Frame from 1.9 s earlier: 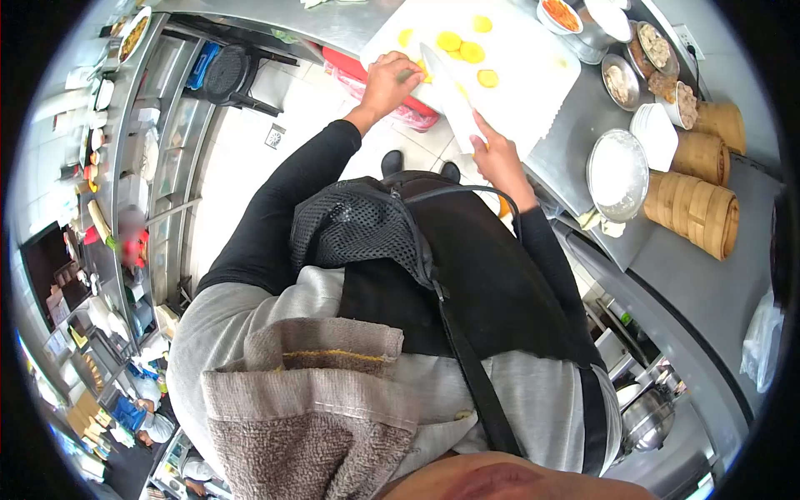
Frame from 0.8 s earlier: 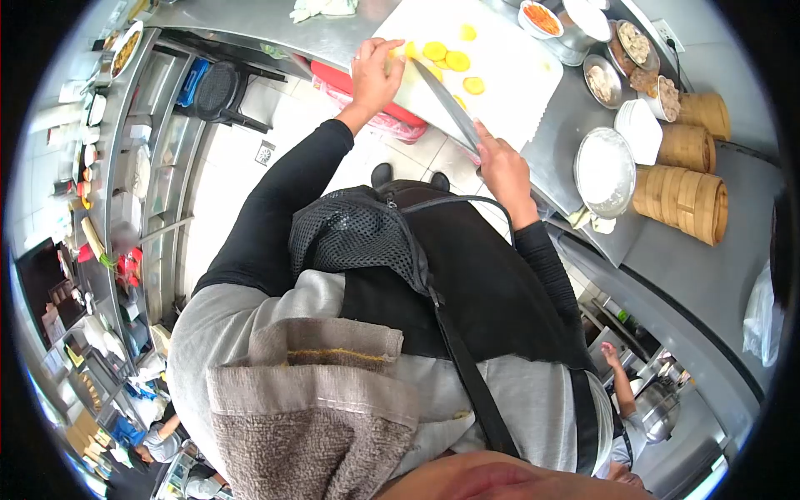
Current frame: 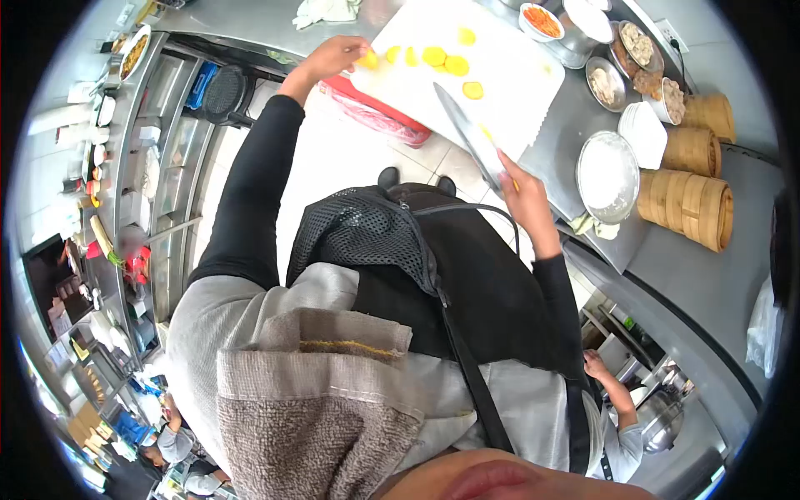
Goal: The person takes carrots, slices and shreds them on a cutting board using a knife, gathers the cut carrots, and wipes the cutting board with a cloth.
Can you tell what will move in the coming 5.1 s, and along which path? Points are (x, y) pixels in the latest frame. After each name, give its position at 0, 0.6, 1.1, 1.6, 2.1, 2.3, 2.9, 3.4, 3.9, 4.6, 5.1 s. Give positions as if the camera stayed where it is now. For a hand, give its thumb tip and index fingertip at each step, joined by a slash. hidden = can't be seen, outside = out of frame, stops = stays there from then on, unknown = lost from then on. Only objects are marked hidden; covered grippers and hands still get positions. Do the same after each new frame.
chef's knife with yellow handle: (479, 145) (450, 112) (430, 104) (438, 112) (477, 82) (482, 79) (522, 49) (487, 92) (483, 97) (525, 105) (433, 90)
carrot chunk: (368, 60) (395, 76) (392, 76) (393, 71) (382, 58) (394, 60) (428, 65) (422, 69) (424, 69) (424, 67) (391, 54)
left hand: (370, 54)/(375, 52) (391, 87)/(393, 75) (392, 81)/(388, 76) (385, 72)/(384, 67) (402, 55)/(406, 35) (417, 53)/(428, 39) (422, 66)/(425, 63) (412, 67)/(411, 62) (418, 70)/(415, 66) (416, 70)/(418, 60) (330, 8)/(333, 1)
right hand: (500, 172)/(495, 147) (466, 135)/(463, 112) (447, 127)/(446, 105) (460, 136)/(455, 111) (503, 122)/(484, 97) (511, 113)/(485, 88) (541, 74)/(533, 52) (510, 107)/(498, 90) (509, 110)/(497, 93) (558, 115)/(547, 101) (454, 97)/(454, 92)

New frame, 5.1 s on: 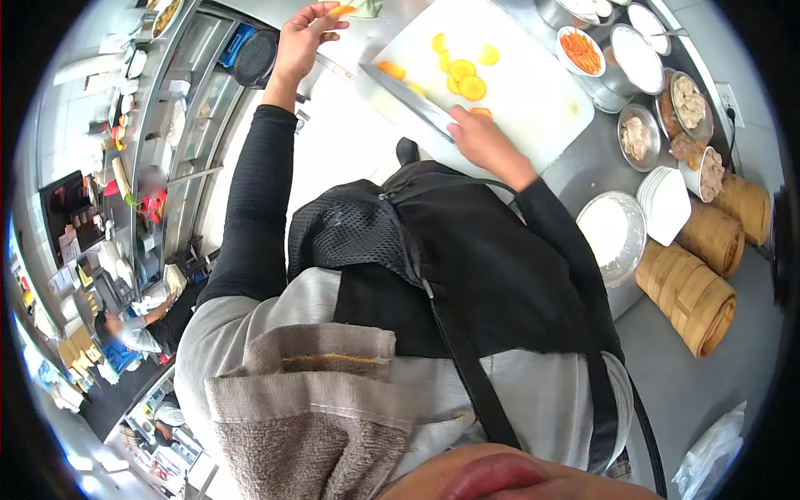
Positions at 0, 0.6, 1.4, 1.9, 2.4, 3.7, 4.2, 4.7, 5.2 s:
chef's knife with yellow handle: (431, 115) (463, 103) (435, 83) (428, 81) (428, 81) hidden (458, 90) (461, 79) (452, 74)
carrot chunk: (392, 70) (436, 96) (435, 96) (436, 97) hidden hidden hidden hidden hidden
round carrot slice: (481, 114) (481, 114) (481, 114) (481, 114) (481, 114) (504, 111) (415, 45) (442, 84) (439, 87)
left hand: (330, 16)/(337, 6) (429, 97)/(432, 89) (430, 96)/(430, 91) (429, 98)/(427, 93) (424, 101)/(424, 96) (498, 112)/(516, 105) (417, 45)/(415, 34) (435, 89)/(442, 78) (425, 91)/(440, 84)
right hand: (452, 127)/(455, 120) (480, 123)/(483, 112) (454, 101)/(453, 95) (451, 98)/(452, 94) (447, 102)/(451, 97) (449, 106)/(450, 106) (470, 105)/(475, 99) (477, 94)/(477, 91) (467, 87)/(468, 87)

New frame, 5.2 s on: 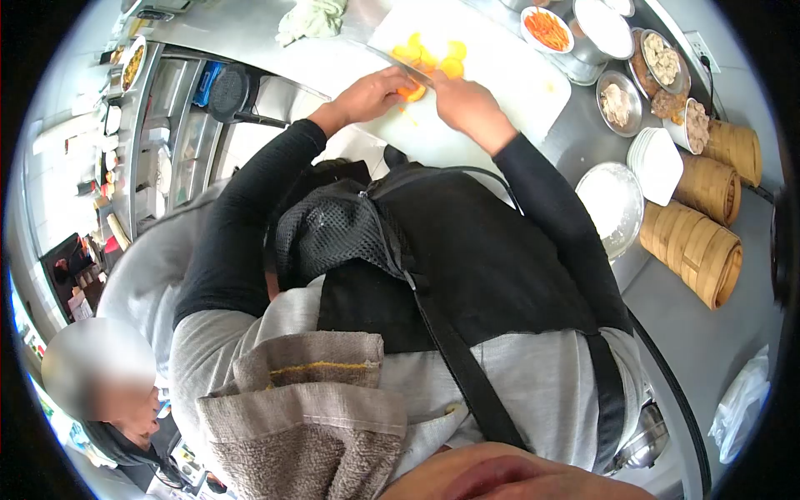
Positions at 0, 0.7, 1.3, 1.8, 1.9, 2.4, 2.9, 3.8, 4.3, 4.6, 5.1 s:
chef's knife with yellow handle: (424, 79) (416, 81) (413, 81) (405, 85) (412, 88) (400, 83) (398, 86) (397, 126) (407, 111) (410, 104) (417, 96)
stack of carrot slices: hidden hidden hidden hidden hidden hidden hidden (368, 113) (376, 97) (380, 96) (389, 89)
left hand: (401, 100)/(414, 90) (401, 100)/(410, 92) (402, 100)/(408, 92) (401, 102)/(405, 94) (400, 101)/(404, 94) (400, 101)/(401, 96) (398, 104)/(400, 99) (403, 56)/(419, 36) (406, 53)/(410, 42) (395, 21)/(408, 14) (381, 96)/(389, 85)
right hand: (441, 89)/(442, 88) (437, 96)/(435, 92) (432, 92)/(430, 86) (429, 101)/(428, 96) (430, 96)/(430, 92) (426, 99)/(425, 96) (425, 100)/(425, 99) (426, 136)/(421, 127) (431, 125)/(428, 115) (436, 116)/(438, 101) (434, 113)/(441, 92)

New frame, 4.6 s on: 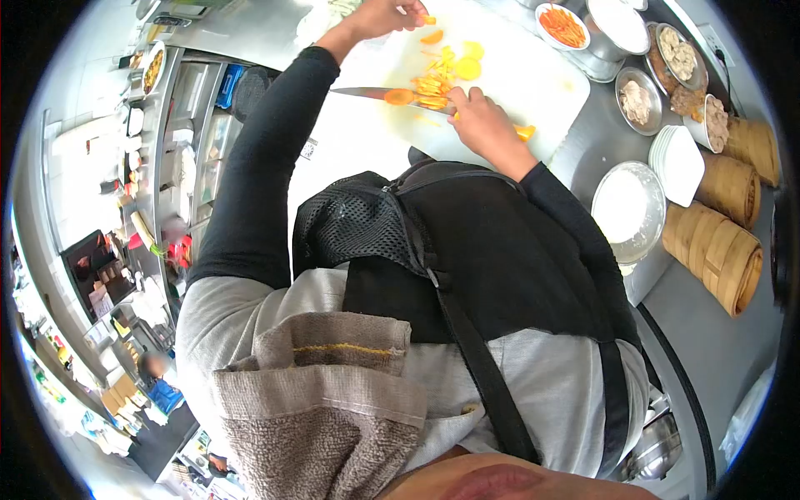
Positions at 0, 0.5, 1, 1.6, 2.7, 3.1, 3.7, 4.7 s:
chef's knife with yellow handle: (429, 104) (435, 96) (443, 100) (438, 92) (397, 84) (403, 91) (407, 96) (405, 98)
stack of carrot slices: (399, 96) (406, 89) (408, 90) (425, 99) (418, 108) stops
left hand: (410, 22)/(423, 15) (399, 97)/(407, 86) (403, 83)/(408, 76) (416, 111)/(422, 99) (412, 110)/(411, 106) (411, 116)/(411, 109) stops
right hand: (455, 116)/(456, 100) (453, 113)/(459, 92) (461, 111)/(468, 108) (459, 104)/(460, 100) (443, 111)/(447, 102) (444, 112)/(450, 99) (431, 109)/(446, 102) (444, 117)/(445, 109)

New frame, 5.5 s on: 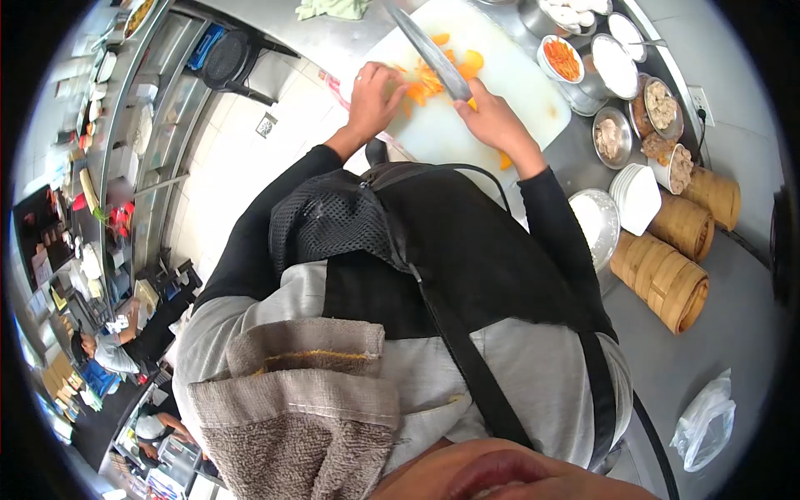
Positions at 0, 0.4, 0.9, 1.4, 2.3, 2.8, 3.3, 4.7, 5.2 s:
chef's knife with yellow handle: (448, 75) (461, 103) (530, 152) (486, 152) (446, 137) (458, 93) (494, 85) (422, 88) (418, 88)
stack of carrot slices: (468, 70) (468, 70) (468, 70) (474, 81) (445, 49) (425, 92) (419, 96) stops
pile of shredded carrot: (425, 84) (441, 81) (431, 80) (433, 80) (433, 80) (454, 68) (444, 73) stops
left hand: (406, 92)/(401, 82) (451, 146)/(483, 103) (429, 78)/(450, 42) (475, 88)/(482, 71) (438, 55)/(448, 41) (427, 92)/(429, 85) (412, 91)/(416, 75) (415, 105)/(414, 97) (413, 107)/(412, 100)
right hand: (459, 102)/(466, 88) (483, 129)/(494, 114) (570, 181)/(575, 167) (520, 180)/(524, 165) (467, 155)/(471, 142) (473, 108)/(474, 97) (501, 109)/(505, 101) (442, 108)/(442, 100) (439, 103)/(438, 97)

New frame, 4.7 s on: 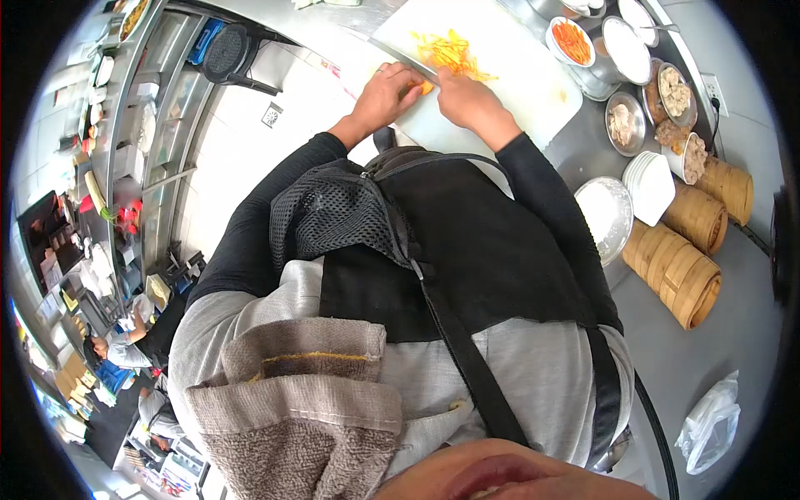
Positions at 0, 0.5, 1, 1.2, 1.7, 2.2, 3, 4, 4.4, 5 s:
chef's knife with yellow handle: (426, 72) (421, 73) (416, 74) (411, 74) (409, 75) (407, 78) (414, 87) (432, 74) (431, 78) (422, 75)
left hand: (419, 91)/(418, 83) (417, 93)/(416, 85) (415, 95)/(415, 87) (414, 96)/(414, 88) (412, 99)/(412, 92) (406, 100)/(411, 93) (451, 41)/(448, 31) (424, 94)/(430, 86) (422, 94)/(426, 88) (418, 99)/(423, 92)
right hand: (448, 93)/(448, 85) (444, 88)/(443, 82) (442, 91)/(439, 80) (439, 94)/(437, 83) (437, 94)/(436, 84) (431, 97)/(432, 86) (438, 106)/(436, 97) (457, 99)/(456, 90) (458, 100)/(456, 96) (444, 96)/(447, 88)

